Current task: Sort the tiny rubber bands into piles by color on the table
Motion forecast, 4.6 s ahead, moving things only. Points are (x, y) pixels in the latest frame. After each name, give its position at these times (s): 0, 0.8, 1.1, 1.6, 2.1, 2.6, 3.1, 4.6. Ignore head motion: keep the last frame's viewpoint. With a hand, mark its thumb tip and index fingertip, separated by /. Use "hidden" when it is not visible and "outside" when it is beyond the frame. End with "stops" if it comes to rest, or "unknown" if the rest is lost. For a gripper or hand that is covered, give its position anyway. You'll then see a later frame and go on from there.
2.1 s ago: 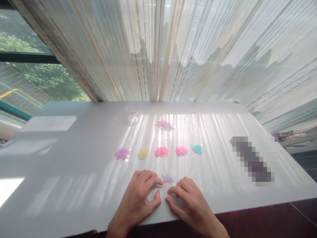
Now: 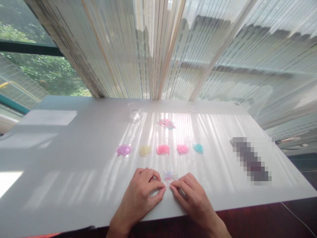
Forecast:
tiny coral-pink rubber band: (168, 186) (170, 185) (171, 185) (188, 156) (171, 154) (169, 151) hidden hidden
left hand: (162, 185)/(164, 190) (162, 185)/(166, 188) (162, 184)/(166, 185) (162, 185)/(165, 183) (161, 185)/(165, 185) (162, 185)/(165, 185) (163, 185)/(165, 186) (161, 181)/(165, 177)
right hand: (175, 186)/(172, 189) (176, 188)/(172, 184) (176, 185)/(172, 186) (192, 157)/(190, 158) (176, 154)/(173, 157) (173, 150)/(172, 153) (173, 151)/(171, 154) (180, 185)/(180, 186)

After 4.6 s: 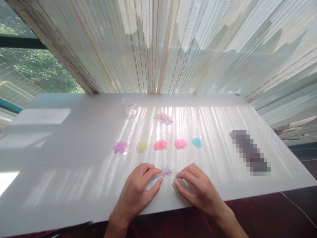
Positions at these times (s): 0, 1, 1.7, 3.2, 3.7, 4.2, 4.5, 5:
right hand: (178, 179)/(177, 181) (177, 162)/(169, 159) (174, 164)/(169, 164) (165, 177)/(163, 175) (166, 175)/(164, 175) stops

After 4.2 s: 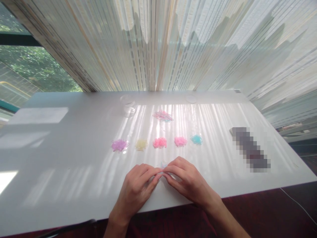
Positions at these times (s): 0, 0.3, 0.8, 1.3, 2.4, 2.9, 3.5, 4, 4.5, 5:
tiny turquoise rubber band: hidden (163, 172) (162, 172) (164, 169) (202, 140) hidden hidden hidden hidden hidden
right hand: (166, 173)/(163, 174) (166, 172)/(164, 174) (166, 173)/(164, 174) (168, 172)/(164, 173) (205, 141)/(204, 143) (207, 144)/(204, 143) (179, 170)/(178, 173) (182, 168)/(179, 171) (169, 174)/(166, 176) (166, 176)/(165, 178)

